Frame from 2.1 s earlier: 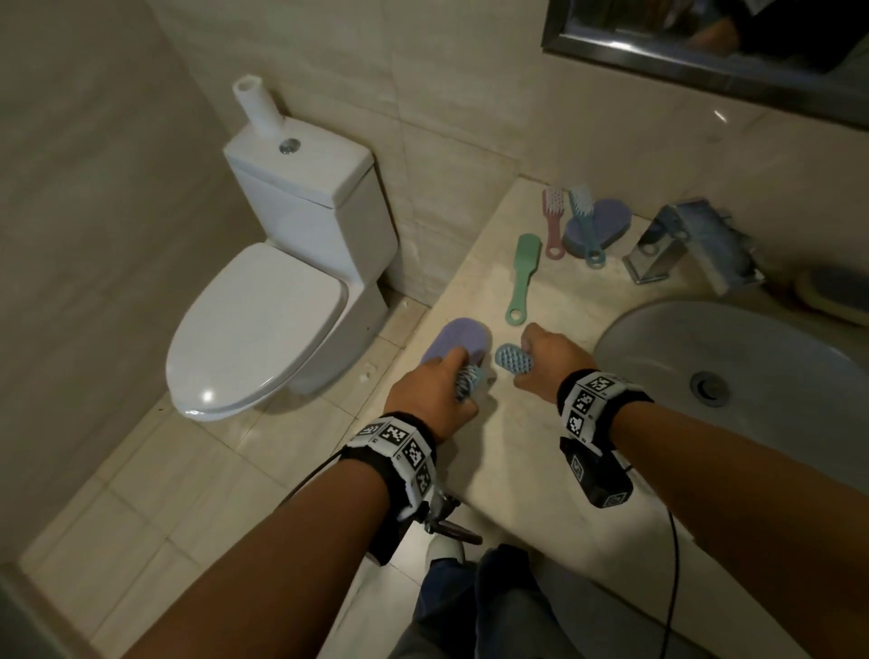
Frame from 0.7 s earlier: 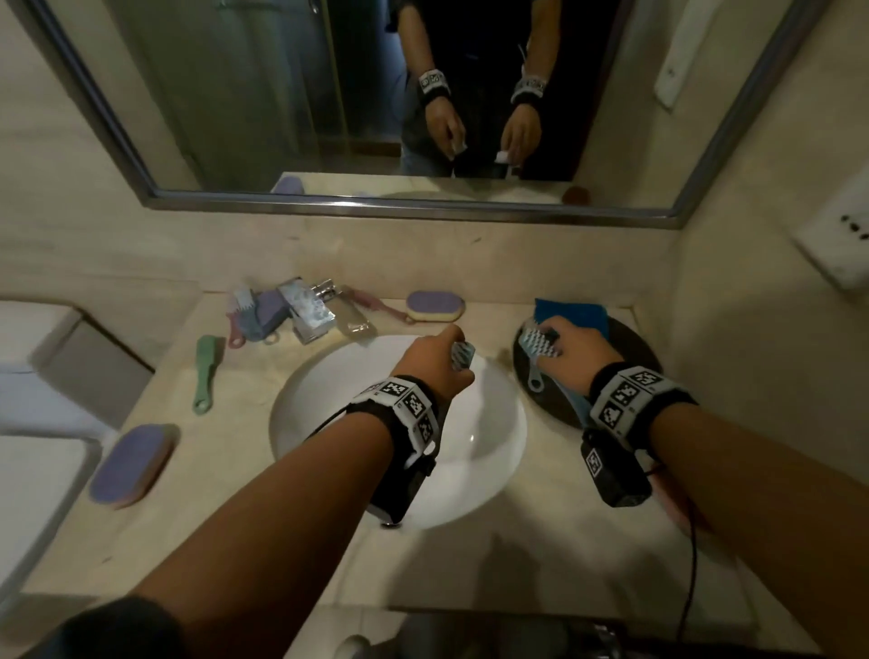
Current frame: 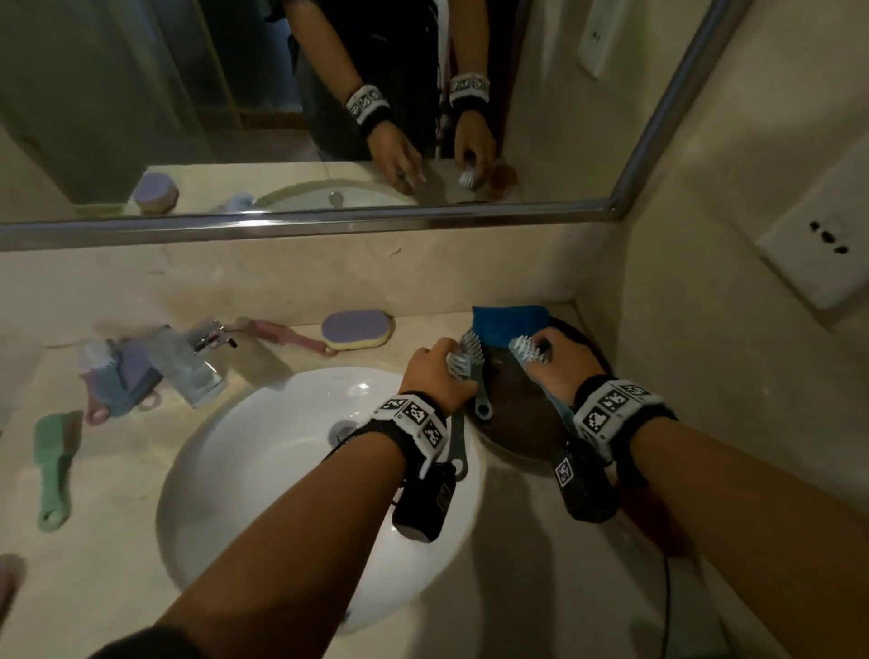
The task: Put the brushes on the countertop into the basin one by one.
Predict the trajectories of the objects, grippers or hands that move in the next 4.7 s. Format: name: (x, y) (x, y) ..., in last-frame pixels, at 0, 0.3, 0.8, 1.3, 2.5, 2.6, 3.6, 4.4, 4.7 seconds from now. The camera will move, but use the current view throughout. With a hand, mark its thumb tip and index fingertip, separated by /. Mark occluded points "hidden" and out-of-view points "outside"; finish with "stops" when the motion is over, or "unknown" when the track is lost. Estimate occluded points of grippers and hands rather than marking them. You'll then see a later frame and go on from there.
gray-blue handled brush: (458, 401) (483, 371) (490, 338) (492, 357) (482, 368) (482, 370) (469, 359) stops
light blue handled brush: (540, 372) (539, 362) (524, 359) (518, 365) (514, 363) (514, 365) (504, 362) stops
left hand: (474, 382)/(462, 355) (490, 353)/(476, 328) (499, 338)/(486, 316) (501, 358)/(492, 330) (492, 352)/(483, 327) (494, 350)/(484, 327) (395, 356)/(387, 308) outside outside
right hand: (525, 362)/(530, 347) (524, 353)/(529, 338) (513, 337)/(520, 326) (508, 344)/(517, 330) (503, 341)/(513, 329) (502, 342)/(512, 332) (463, 328)/(455, 299) (120, 459)/(120, 429) (60, 433)/(83, 407)

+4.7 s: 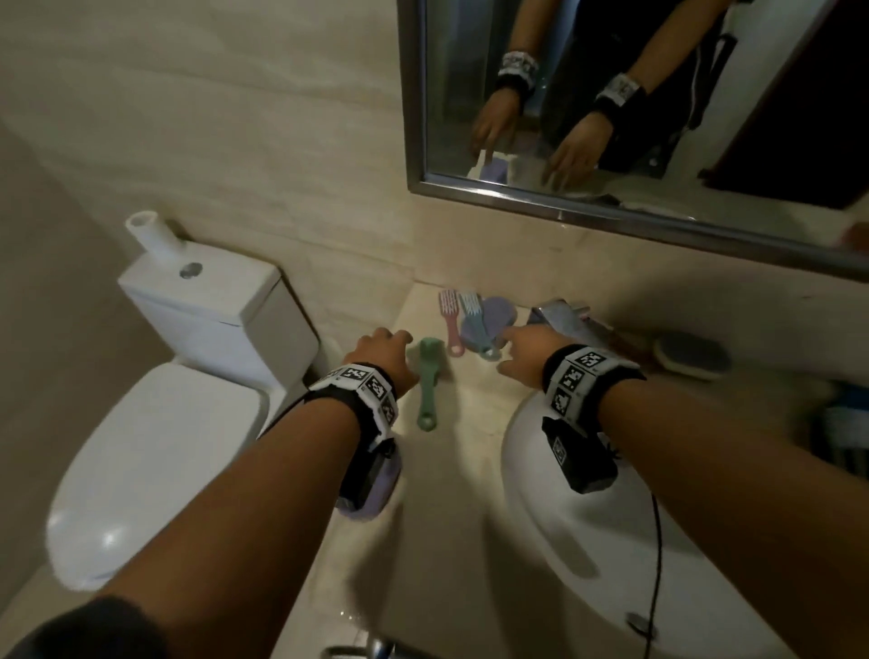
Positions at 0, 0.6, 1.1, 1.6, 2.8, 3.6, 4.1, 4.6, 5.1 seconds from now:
green handled brush: (429, 382) (429, 382) (425, 342) (414, 334) outside outside outside outside outside
light blue handled brush: (478, 325) (474, 314) (470, 308) (468, 320) outside outside outside outside outside
left hand: (414, 372)/(407, 338) (444, 359)/(423, 335) (435, 358)/(422, 335) (423, 334)/(423, 314) outside outside outside outside outside
right hand: (497, 363)/(500, 347) (469, 307)/(477, 291) (468, 317)/(472, 288) (464, 326)/(471, 326) outside outside outside outside outside

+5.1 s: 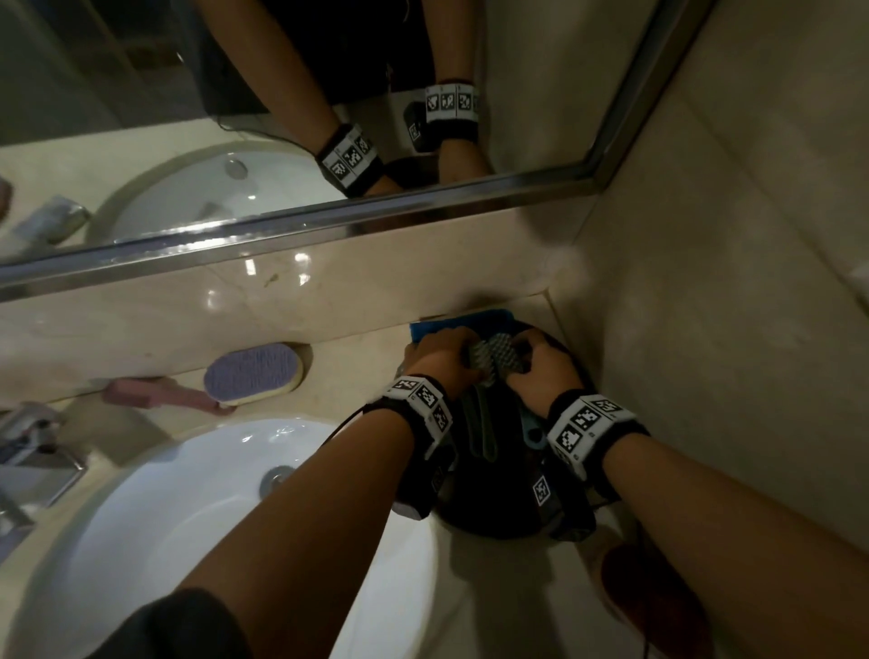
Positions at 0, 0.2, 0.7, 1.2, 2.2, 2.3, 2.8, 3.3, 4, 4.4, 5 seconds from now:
green handled brush: (481, 401) (483, 400) (491, 404) (481, 405) (474, 424) stops
light blue handled brush: (519, 393) (519, 395) (513, 398) (503, 404) (495, 422) stops
left hand: (483, 365)/(478, 338) (482, 371)/(482, 337) (489, 372)/(479, 339) (468, 368)/(466, 337) (293, 436)/(289, 358) (253, 481)/(247, 386) outside outside outside outside outside
right hand: (507, 368)/(512, 343) (511, 375)/(514, 351) (502, 367)/(505, 341) (489, 372)/(499, 352) (439, 421)/(433, 366) (440, 446)/(428, 385) outside/(198, 561) outside outside outside outside

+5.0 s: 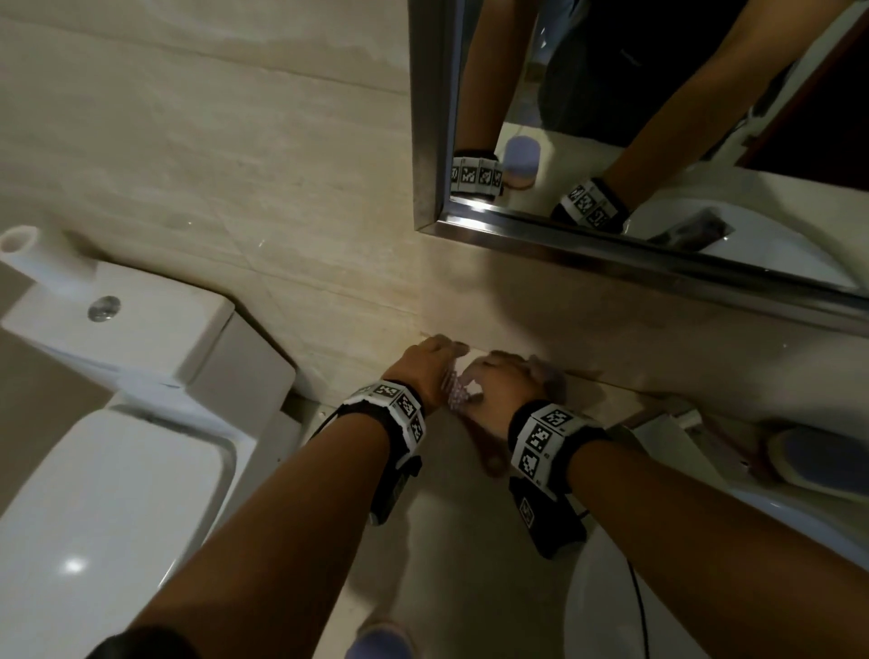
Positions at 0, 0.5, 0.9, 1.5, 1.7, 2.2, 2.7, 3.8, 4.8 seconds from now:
pink handled brush: (468, 409) (461, 407) (448, 434) (445, 479) (506, 513) outside outside outside outside
left hand: (460, 393)/(464, 351) (432, 411)/(430, 384) (419, 434)/(420, 410) (404, 510)/(402, 459) (455, 537)/(457, 485) outside outside outside outside
right hand: (457, 397)/(462, 376) (465, 424)/(463, 393) (448, 449)/(454, 432) (467, 507)/(459, 474) (527, 551)/(527, 519) outside outside outside outside

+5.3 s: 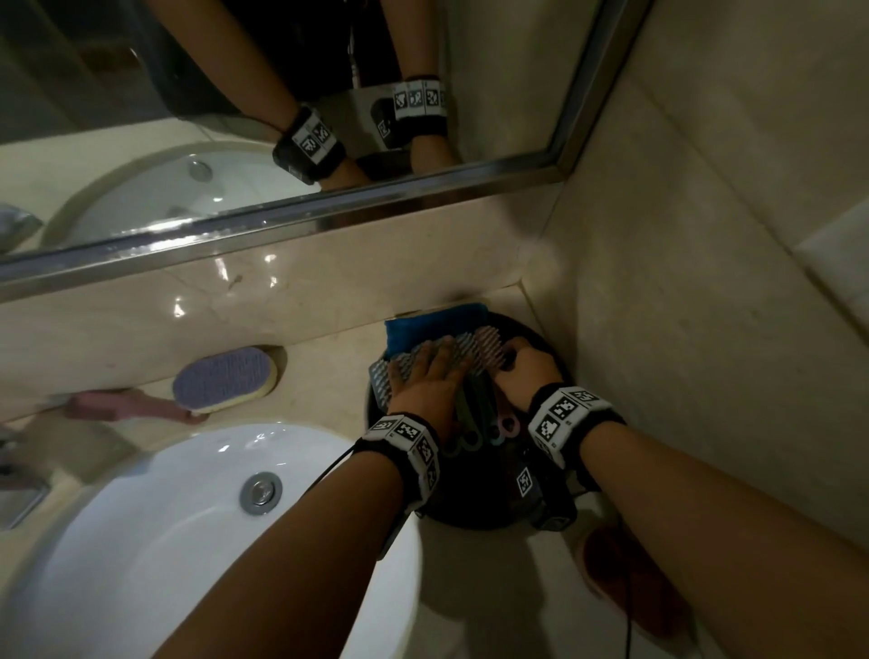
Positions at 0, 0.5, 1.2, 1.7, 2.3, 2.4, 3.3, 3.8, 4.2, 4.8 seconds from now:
pink handled brush: (134, 406) (134, 406) (134, 406) (134, 406) (134, 406) (134, 406) (138, 396) (177, 419) (157, 415) (229, 439)
left hand: (459, 424)/(468, 350) (436, 419)/(434, 341) (287, 510)/(249, 373) outside outside (69, 624)/(40, 519) (129, 441)/(127, 378) (147, 457)/(144, 416) (113, 450)/(116, 409) (199, 463)/(187, 412)
right hand: (493, 364)/(502, 354) (506, 376)/(510, 351) (429, 469)/(410, 387) outside (76, 601)/(70, 506) (112, 557)/(106, 479) (150, 425)/(126, 394) (183, 414)/(175, 409) (164, 405)/(150, 396) (271, 452)/(225, 416)

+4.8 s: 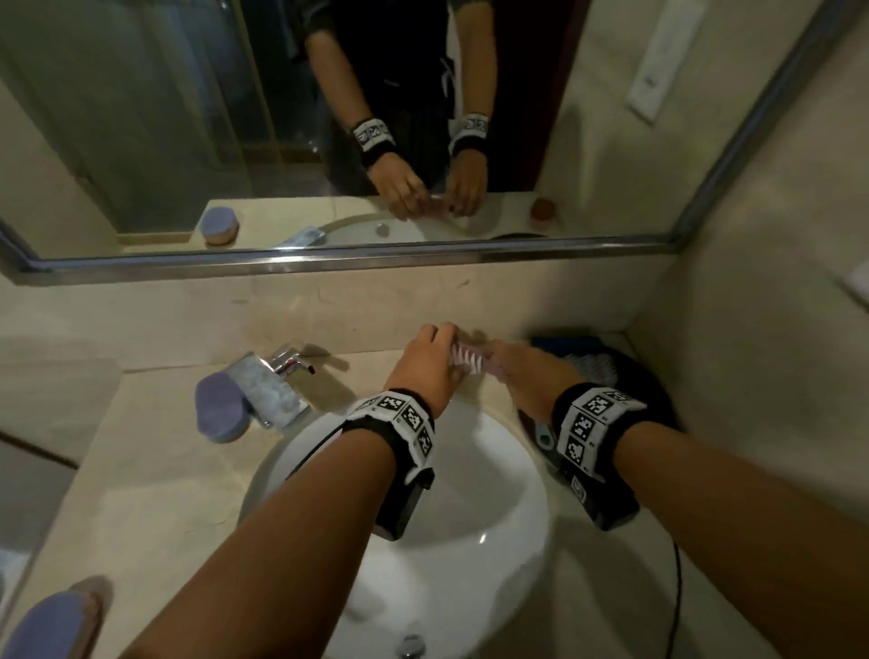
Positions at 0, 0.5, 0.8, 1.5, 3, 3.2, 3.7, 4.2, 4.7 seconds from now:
pink handled brush: (478, 360) (629, 395) (667, 393) (657, 371) (628, 391) stops
left hand: (464, 368)/(459, 339) (615, 394)/(606, 363) (647, 389)/(645, 371) (611, 397)/(613, 354) (625, 368)/(613, 322) (607, 356)/(596, 304) (535, 390)/(517, 323) (240, 530)/(217, 439) outside
right hand: (502, 371)/(473, 349) (621, 410)/(614, 373) (659, 406)/(660, 389) (643, 362)/(649, 366) (647, 367)/(640, 334) (652, 353)/(639, 314) (593, 371)/(574, 315) (345, 467)/(329, 395) (129, 571)/(119, 494)

